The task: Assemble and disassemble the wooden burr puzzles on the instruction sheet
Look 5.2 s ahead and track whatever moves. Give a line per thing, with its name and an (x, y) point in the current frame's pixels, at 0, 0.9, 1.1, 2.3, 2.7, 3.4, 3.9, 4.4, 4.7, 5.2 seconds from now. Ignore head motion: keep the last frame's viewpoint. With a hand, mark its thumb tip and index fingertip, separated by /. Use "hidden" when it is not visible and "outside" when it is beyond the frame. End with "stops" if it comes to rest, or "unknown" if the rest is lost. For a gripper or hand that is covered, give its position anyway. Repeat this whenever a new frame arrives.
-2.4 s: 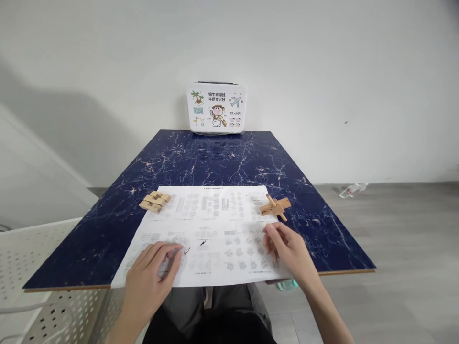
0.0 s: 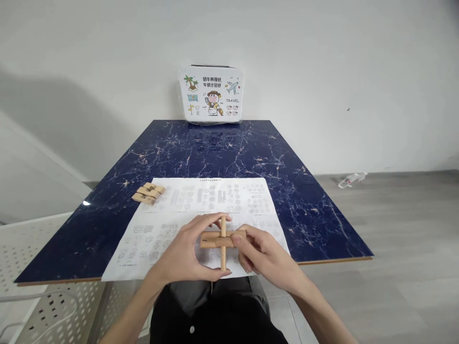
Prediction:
flat brown notched wooden slat: (224, 239) (220, 243) (223, 230) (218, 230) (230, 230) (238, 233) stops
flat brown wooden slat with C-shaped cutout: (223, 245) (230, 247) (226, 238) (225, 244) (230, 246) (201, 243) (202, 252) (216, 242) (219, 239) (223, 214)
flat brown wooden slat with closed slot: (213, 243) (232, 239) (228, 230) (227, 230) (237, 230) (198, 233) (198, 243) (218, 217) (224, 210) (253, 226)
left hand: (227, 270)/(230, 215) (233, 268)/(231, 212) (229, 255)/(226, 204) (225, 262)/(228, 216) (228, 248)/(238, 217) (205, 262)/(199, 214) (205, 278)/(201, 218) (215, 261)/(202, 209) (223, 217)/(227, 223) (226, 215)/(221, 228)
right hand: (233, 234)/(238, 254) (244, 235)/(235, 233) (244, 237)/(235, 228) (241, 236)/(237, 224) (228, 244)/(238, 210) (233, 242)/(228, 214) (211, 238)/(205, 239) (229, 218)/(224, 218) (237, 216)/(231, 212) (266, 213)/(260, 216)

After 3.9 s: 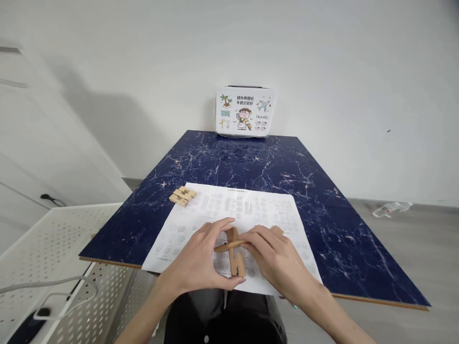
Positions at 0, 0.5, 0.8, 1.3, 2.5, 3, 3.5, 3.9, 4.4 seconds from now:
flat brown notched wooden slat: (277, 231) (277, 231) (277, 231) (277, 231) (219, 217) (177, 216) (167, 209) (172, 203) (172, 203)
flat brown wooden slat with C-shaped cutout: (235, 254) (250, 247) (253, 245) (255, 222) (221, 223) (177, 225) (167, 219) (171, 214) (171, 214)
flat brown wooden slat with closed slot: (230, 246) (254, 224) (262, 218) (289, 238) (227, 231) (171, 237) (159, 232) (161, 226) (180, 224)
left hand: (236, 280)/(236, 222) (248, 266)/(238, 213) (260, 224)/(260, 230) (259, 223)/(252, 235) (222, 237)/(232, 219) (173, 240)/(180, 217) (155, 233)/(153, 210) (158, 227)/(156, 211) (158, 227)/(152, 215)
right hand: (247, 242)/(239, 242) (264, 226)/(257, 226) (271, 225)/(265, 221) (300, 228)/(292, 230) (299, 238)/(296, 235) (295, 242)/(295, 238) stops

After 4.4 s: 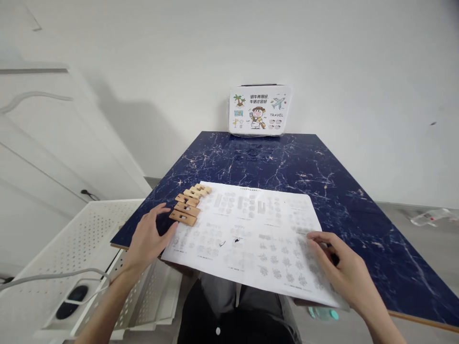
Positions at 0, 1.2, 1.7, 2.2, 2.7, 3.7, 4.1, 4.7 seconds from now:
pale notched wooden block marked 1: (197, 191) (203, 189) (203, 188) (235, 208) (261, 232) (271, 236) (263, 235) (259, 235)
pale notched wooden block: (203, 189) hidden hidden (240, 205) (269, 231) (250, 229) stops
pale notched wooden block marked 2: (191, 194) hidden hidden (228, 211) (253, 234) (262, 232) stops
left hand: (175, 220)/(170, 208) (209, 190)/(204, 180) (210, 190)/(201, 179) (243, 215)/(236, 196) (269, 252)/(261, 214) (251, 241)/(253, 217) (251, 242)/(254, 218) (256, 250)/(257, 223)
right hand: (312, 243)/(310, 240) (313, 243)/(309, 241) (312, 243)/(308, 240) (312, 242)/(308, 240) (307, 243)/(303, 240) (269, 246)/(272, 220) (260, 249)/(265, 222) (257, 248)/(264, 224)

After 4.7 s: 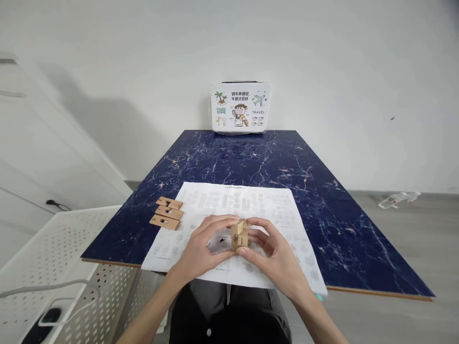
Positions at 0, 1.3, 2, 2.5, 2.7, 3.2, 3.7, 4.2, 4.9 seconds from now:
pale notched wooden block marked 1: (242, 236) (264, 241) (238, 240) (233, 246) (233, 248) (223, 230) (223, 229) (223, 230) (224, 235)
pale notched wooden block: (235, 232) (290, 228) (253, 240) (232, 238) (228, 237) (223, 224) (222, 221) (222, 222) (223, 226)
pale notched wooden block marked 2: (245, 232) (245, 232) (245, 232) (245, 232) (245, 232) (245, 232) (251, 231) (257, 235) (239, 235)
left hand: (240, 251)/(239, 223) (271, 267)/(270, 213) (244, 256)/(241, 225) (241, 263)/(237, 229) (240, 266)/(239, 229) (233, 243)/(225, 217) (232, 240)/(224, 215) (233, 243)/(223, 215) (232, 247)/(224, 218)
right hand: (239, 250)/(246, 224) (289, 237)/(280, 240) (255, 247)/(251, 239) (239, 241)/(239, 232) (237, 237)/(240, 234) (248, 230)/(249, 226) (246, 246)/(246, 216) (263, 227)/(250, 235) (241, 233)/(247, 254)

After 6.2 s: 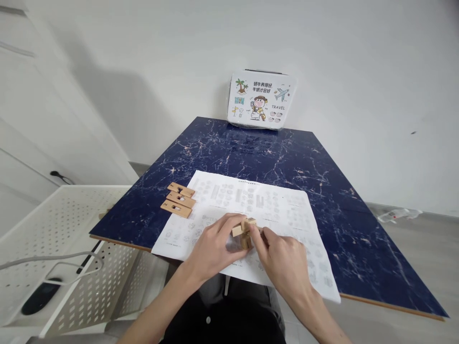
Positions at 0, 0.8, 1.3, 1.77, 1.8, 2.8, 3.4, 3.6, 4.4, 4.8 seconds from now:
pale notched wooden block marked 1: (245, 236) (245, 236) (245, 236) (247, 237) (247, 237) (246, 229) (246, 228) (248, 237) (251, 240) (280, 214)
pale notched wooden block: (242, 227) (240, 227) (239, 228) (243, 229) (243, 229) (242, 231) (242, 228) (246, 228) (245, 237) (274, 212)
pale notched wooden block marked 2: (250, 232) (249, 233) (247, 234) (249, 237) (249, 237) (249, 236) (251, 234) (249, 234) (253, 244) (280, 213)
left hand: (247, 243)/(249, 222) (248, 239)/(250, 221) (248, 241)/(247, 223) (248, 245)/(251, 224) (248, 245)/(251, 225) (251, 252)/(250, 225) (252, 251)/(247, 223) (254, 253)/(247, 220) (255, 258)/(258, 224) (225, 229)/(221, 199)
right hand: (251, 229)/(260, 247) (251, 224)/(258, 242) (251, 226)/(258, 243) (253, 230)/(263, 249) (253, 230)/(263, 249) (249, 238)/(258, 251) (252, 238)/(261, 253) (262, 235)/(259, 229) (262, 234)/(262, 243) (288, 215)/(287, 220)

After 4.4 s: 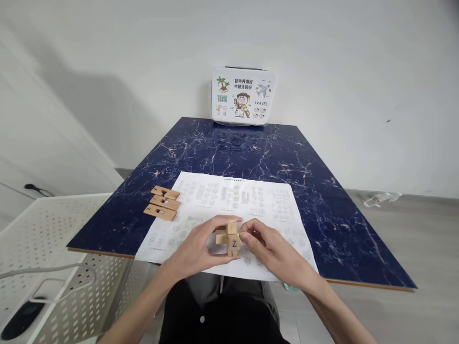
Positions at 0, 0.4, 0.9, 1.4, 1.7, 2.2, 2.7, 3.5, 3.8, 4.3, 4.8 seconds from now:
flat brown notched wooden slat: (165, 193) (165, 193) (168, 194) (171, 192) (173, 192) (182, 192) (178, 194) (249, 227) (248, 228) (250, 231) (253, 223)
flat brown wooden slat with C-shaped cutout: (164, 203) (164, 203) (169, 205) (168, 200) (171, 200) (179, 200) (173, 200) (244, 230) (242, 231) (238, 233) (238, 233)
flat brown wooden slat with closed slot: (160, 212) (160, 212) (166, 213) (166, 208) (167, 207) (149, 205) (165, 207) (230, 237) (225, 233) (222, 232) (216, 224)
pale notched wooden block marked 1: (232, 240) (261, 211) (282, 194) stops
pale notched wooden block: (227, 237) (256, 209) (280, 192) (284, 193) stops
pale notched wooden block marked 2: (234, 244) (262, 210) (283, 193) stops
left hand: (237, 257)/(238, 223) (208, 231)/(202, 201) (183, 208)/(156, 185) (180, 200)/(157, 184) (181, 199)/(159, 185) (187, 199)/(170, 183) (182, 201)/(168, 187) (247, 243)/(244, 210) (241, 255)/(234, 210) (229, 253)/(225, 212) (223, 242)/(218, 205)
right hand: (242, 233)/(243, 242) (267, 211)/(269, 216) (288, 197)/(292, 202) (291, 211)/(296, 206) (267, 233)/(267, 225) (270, 233)/(268, 223) (270, 233)/(268, 223) (269, 233)/(267, 224) (262, 243)/(259, 225) (247, 249)/(243, 214) (258, 239)/(244, 210)

